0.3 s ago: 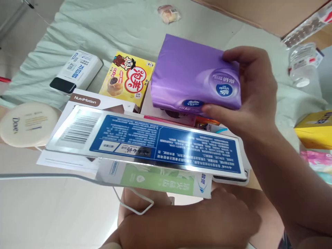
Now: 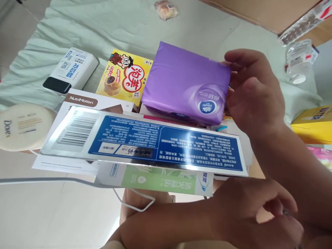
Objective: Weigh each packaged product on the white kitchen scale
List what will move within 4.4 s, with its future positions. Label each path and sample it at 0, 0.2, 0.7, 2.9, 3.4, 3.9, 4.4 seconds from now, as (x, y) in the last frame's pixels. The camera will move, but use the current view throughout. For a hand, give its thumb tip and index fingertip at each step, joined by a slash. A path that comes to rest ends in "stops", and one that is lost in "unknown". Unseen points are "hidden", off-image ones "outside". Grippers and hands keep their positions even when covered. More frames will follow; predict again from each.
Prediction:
purple tissue pack: (187, 83) (180, 78) stops
pink and teal wet wipes pack: (322, 154) (322, 154) (322, 154) (296, 162) (273, 156) stops
left hand: (297, 232)/(295, 213) (286, 214)/(278, 202) (298, 198)/(286, 197) (277, 183)/(314, 153) (263, 180)/(276, 159) (308, 231)/(320, 201) unknown
right hand: (246, 82)/(222, 59) (282, 87)/(256, 57) outside/(313, 159) outside/(308, 142) (323, 132)/(286, 127) (321, 140)/(291, 126) outside/(304, 146)

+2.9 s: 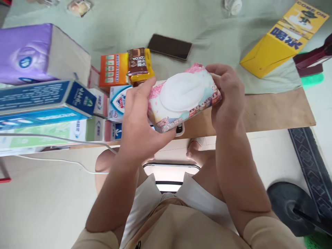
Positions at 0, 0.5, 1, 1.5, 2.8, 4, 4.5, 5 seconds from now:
pink and teal wet wipes pack: (183, 98) (158, 100) (159, 99) (159, 99) (157, 100) hidden (113, 41) (110, 49)
left hand: (174, 126)/(160, 78) (165, 129)/(146, 100) (149, 154)/(127, 118) unknown
right hand: (215, 70)/(197, 73) (182, 53)/(175, 67) (201, 63)/(191, 65) (217, 78)/(203, 80) (180, 73)/(177, 81) unknown

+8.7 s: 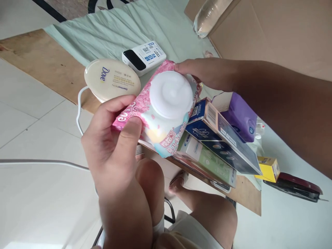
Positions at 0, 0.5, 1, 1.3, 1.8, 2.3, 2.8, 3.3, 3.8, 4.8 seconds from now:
pink and teal wet wipes pack: (161, 107) (228, 126) stops
yellow COME ON water box: (267, 169) (267, 169) (267, 169) (267, 169) (265, 170) (264, 170) (305, 179) (261, 178) (261, 175) (261, 175)

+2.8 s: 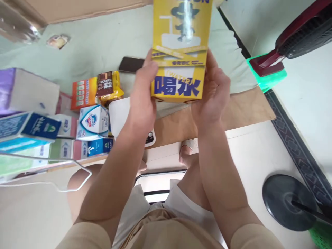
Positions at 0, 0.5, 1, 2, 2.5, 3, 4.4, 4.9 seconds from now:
yellow COME ON water box: (179, 48) (122, 124) (118, 120) (118, 120) (118, 120) (106, 104) (43, 37) (74, 63)
left hand: (158, 57)/(180, 54) (81, 147)/(105, 120) (75, 159)/(84, 122) (70, 158)/(87, 162) (91, 152)/(96, 122) (123, 188)/(88, 114) (24, 131)/(64, 133) (65, 119)/(86, 111)
right hand: (213, 67)/(199, 50) (134, 136)/(137, 115) (147, 122)/(149, 113) (153, 115)/(156, 119) (143, 121)/(144, 115) (140, 126)/(143, 101) (62, 53)/(40, 12) (85, 68)/(71, 49)

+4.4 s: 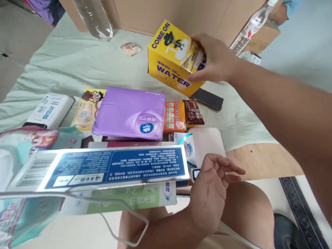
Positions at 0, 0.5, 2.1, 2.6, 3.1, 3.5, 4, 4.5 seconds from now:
yellow COME ON water box: (176, 59) (170, 80) (181, 88) stops
blue toothpaste box: (96, 169) (96, 169) (112, 172) (129, 160) (291, 179) (281, 173) (264, 166) (263, 167)
left hand: (216, 166)/(226, 168) (192, 143)/(199, 135) unknown
right hand: (190, 79)/(186, 42) (183, 89)/(170, 67) (171, 199)/(182, 159) (187, 195)/(198, 172) (331, 225)/outside (292, 183)/(298, 169) (275, 177)/(282, 162) (274, 176)/(280, 161)

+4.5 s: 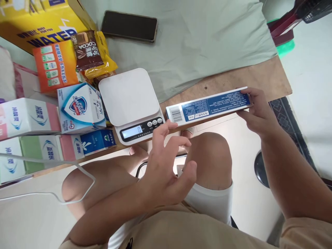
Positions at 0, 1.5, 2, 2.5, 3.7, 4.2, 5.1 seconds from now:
blue toothpaste box: (209, 108) (200, 118) stops
green toothpaste box: (9, 160) (9, 160) (41, 153) hidden (21, 140) (21, 140) (193, 113)
right hand: (230, 115)/(239, 93) (139, 171)/(140, 131) (45, 191)/(8, 169) unknown

